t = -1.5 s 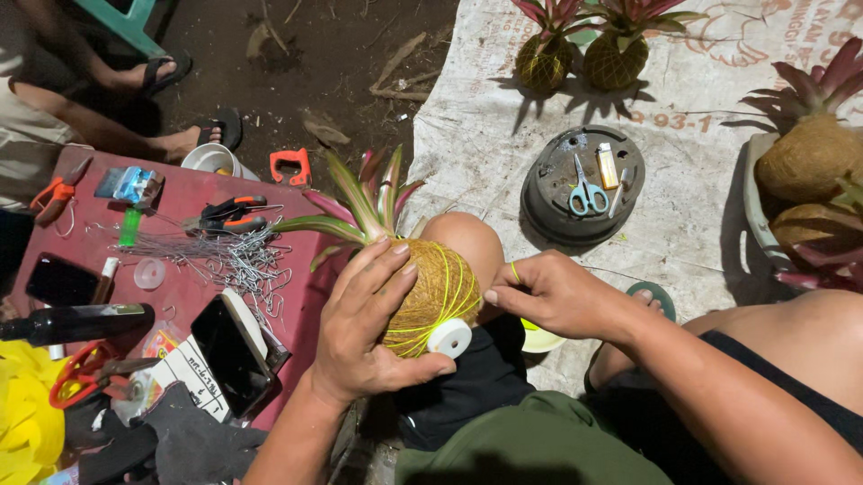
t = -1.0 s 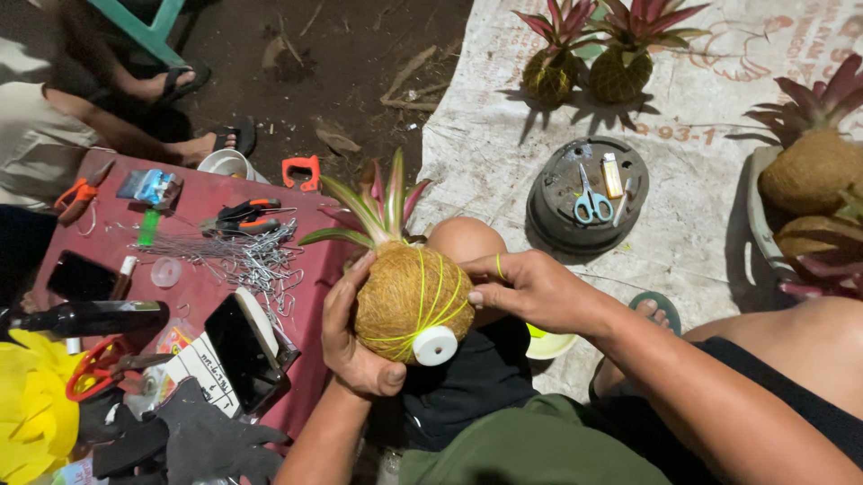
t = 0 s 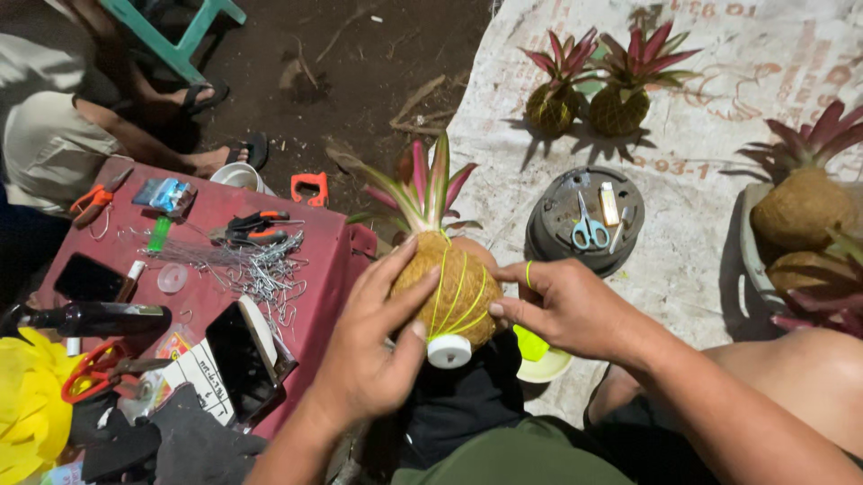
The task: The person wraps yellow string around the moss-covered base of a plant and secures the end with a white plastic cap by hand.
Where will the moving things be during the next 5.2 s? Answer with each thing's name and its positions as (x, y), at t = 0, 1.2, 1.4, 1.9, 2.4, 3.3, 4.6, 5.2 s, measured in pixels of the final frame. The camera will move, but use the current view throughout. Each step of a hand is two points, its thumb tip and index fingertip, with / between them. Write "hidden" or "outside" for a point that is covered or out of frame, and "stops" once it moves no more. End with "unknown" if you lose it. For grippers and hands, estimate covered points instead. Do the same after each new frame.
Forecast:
pink-leaved plant with moss ball and white cap: (442, 273) (446, 270) (443, 275) (458, 288) (480, 283) (432, 304) (410, 329) (441, 296)
yellow string: (504, 294) (502, 272) (487, 258) (490, 272) (465, 313) (520, 253) (482, 290) (508, 294)
left hand: (425, 332)/(430, 265) (484, 341)/(435, 264) (468, 362)/(422, 275) (440, 393)/(395, 282) (493, 359)/(437, 258) (448, 374)/(426, 312) (404, 363)/(396, 314) (412, 287)/(428, 261)
right hand: (494, 309)/(490, 279) (513, 263)/(519, 263) (478, 278)/(481, 279) (482, 304)/(511, 308) (479, 340)/(478, 308) (500, 281)/(503, 270) (471, 301)/(489, 313) (504, 300)/(529, 323)

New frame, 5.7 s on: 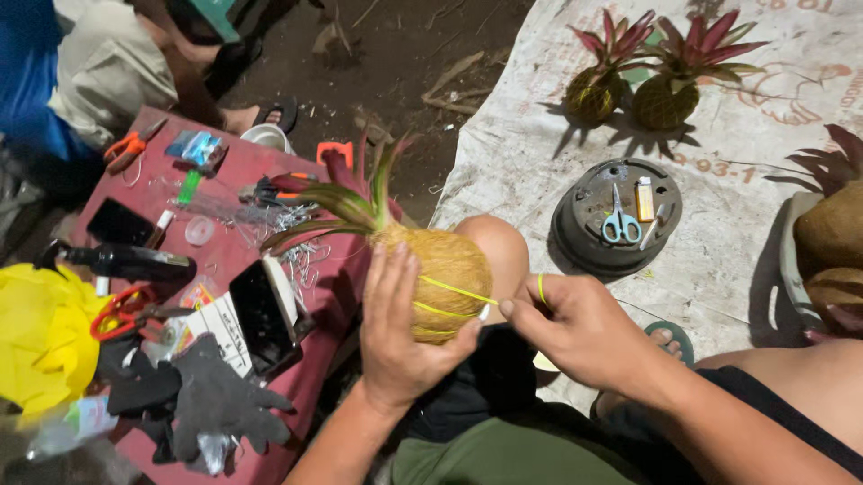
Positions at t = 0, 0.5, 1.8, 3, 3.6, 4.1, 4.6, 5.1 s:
pink-leaved plant with moss ball and white cap: (423, 272) (423, 259) (462, 268) (441, 276) (461, 257) (469, 241) stops
yellow string: (494, 300) (485, 289) (524, 320) (511, 284) (516, 288) (535, 296) (528, 284) (504, 245)
left hand: (474, 316)/(410, 255) (453, 305)/(388, 239) (499, 345)/(472, 263) (420, 296)/(391, 218) (388, 230)/(426, 205) (507, 299)/(467, 227) (505, 299)/(465, 238) (478, 311)/(421, 232)
right hand: (504, 308)/(525, 334) (487, 293)/(497, 315) (539, 322)/(578, 341) (505, 292)/(496, 276) (510, 294)/(502, 257) (516, 311)/(525, 300) (550, 287)/(560, 284) (493, 261)/(504, 274)

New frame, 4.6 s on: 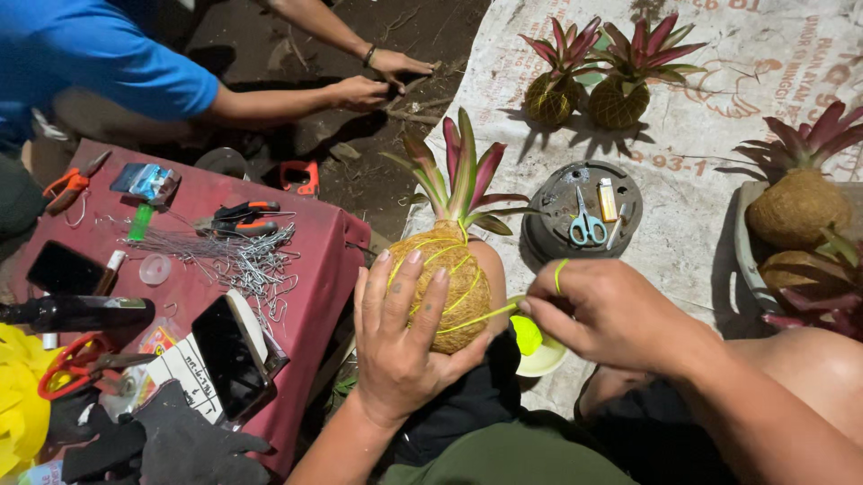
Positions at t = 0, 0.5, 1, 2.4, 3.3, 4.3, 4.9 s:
pink-leaved plant with moss ball and white cap: (442, 269) (441, 275) (463, 294) (437, 303) (430, 319) (420, 297) (423, 301)
yellow string: (507, 309) (480, 269) (480, 296) (485, 296) (509, 300) (499, 346) (487, 321)
left hand: (485, 325)/(440, 271) (460, 340)/(395, 268) (488, 389)/(402, 280) (424, 361)/(395, 285) (402, 362)/(405, 300) (419, 280)/(423, 260) (398, 266)/(416, 236)
right hand: (528, 310)/(538, 306) (470, 287)/(483, 298) (464, 324)/(490, 334) (474, 309)/(472, 297) (499, 314)/(529, 331) (510, 358)/(536, 379) (487, 327)/(495, 343)

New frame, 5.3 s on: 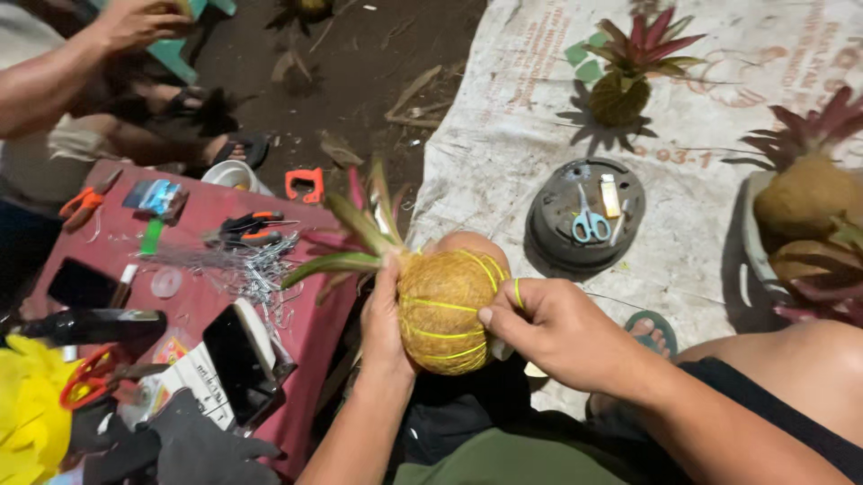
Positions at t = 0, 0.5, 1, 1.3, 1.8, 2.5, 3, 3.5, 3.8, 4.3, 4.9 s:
pink-leaved plant with moss ball and white cap: (434, 299) (441, 290) (449, 288) (450, 293) (452, 296) (436, 294) (421, 270) (454, 260) stops
yellow string: (491, 304) (494, 314) (505, 334) (504, 338) (507, 341) (493, 324) (487, 297) (510, 294) (523, 344) (541, 315) (517, 273)
left hand: (384, 254)/(419, 247) (497, 372)/(468, 270) (447, 330)/(450, 267) (431, 323)/(429, 253) (428, 322)/(447, 282) (401, 316)/(408, 260) (373, 303)/(374, 235) (493, 343)/(464, 235) (488, 335)/(465, 242) (487, 331)/(468, 245) (476, 337)/(457, 249)
right hand: (477, 313)/(501, 341) (469, 335)/(507, 349) (519, 340)/(553, 363) (514, 345)/(546, 364) (522, 348)/(554, 368) (493, 326)/(516, 341) (487, 299)/(477, 275) (507, 300)/(502, 269) (551, 365)/(588, 370) (569, 319)/(592, 335) (513, 280)/(517, 277)

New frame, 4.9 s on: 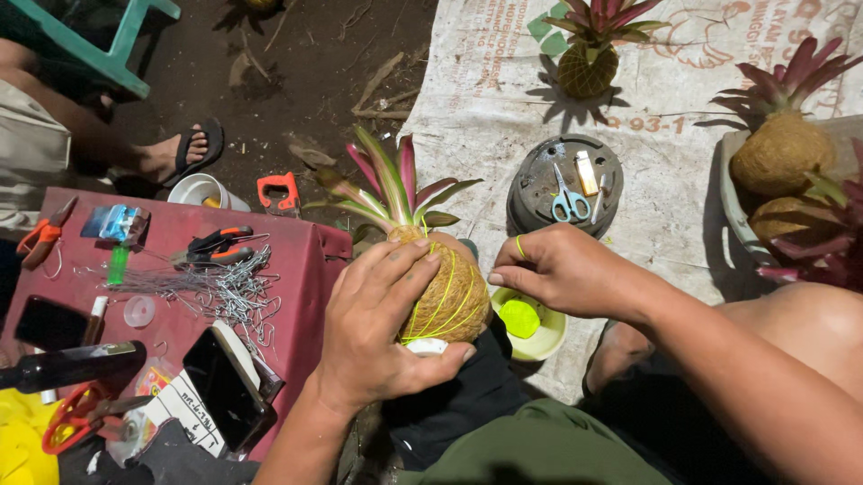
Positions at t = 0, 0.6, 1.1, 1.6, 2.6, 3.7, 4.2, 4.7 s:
pink-leaved plant with moss ball and white cap: (431, 275) (417, 287) (407, 290) (415, 295) (430, 291) (398, 298) (399, 313) (405, 304)
yellow string: (496, 272) (477, 281) (439, 283) (455, 283) (425, 298) (442, 304) (480, 264) (456, 299)
left hand: (463, 343)/(432, 257) (315, 330)/(342, 250) (463, 343)/(397, 284) (446, 347)/(366, 290) (437, 358)/(371, 276) (386, 318)/(387, 294) (397, 323)/(395, 293) (404, 300)/(399, 280)
right hand: (492, 279)/(497, 276) (469, 300)/(475, 286) (431, 324)/(454, 310) (461, 286)/(463, 283) (454, 298)/(441, 259) (439, 298)/(418, 273) (461, 295)/(470, 301) (451, 302)/(473, 318)

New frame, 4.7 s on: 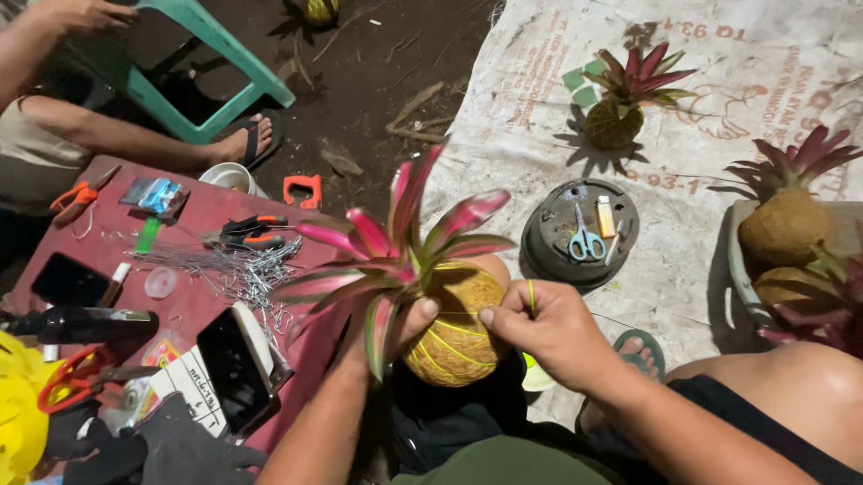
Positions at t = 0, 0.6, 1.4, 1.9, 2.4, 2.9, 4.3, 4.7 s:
pink-leaved plant with moss ball and white cap: (437, 307) (442, 299) (448, 298) (453, 291) (456, 290) (448, 291) (473, 298) (479, 302)
yellow string: (491, 310) (519, 325) (509, 309) (508, 316) (531, 332) (512, 328) (536, 334) (527, 306)
left hand: (439, 303)/(434, 284) (444, 300)/(451, 282) (406, 261)/(435, 246) (497, 349)/(504, 288) (484, 349)/(481, 294) (456, 337)/(444, 274) (504, 360)/(476, 282) (499, 359)/(472, 282)
right hand: (486, 312)/(504, 331) (534, 335)/(559, 355) (507, 311)/(517, 333) (487, 337)/(506, 356) (521, 349)/(544, 366) (510, 339)/(516, 352) (558, 335)/(576, 351) (531, 304)/(537, 308)

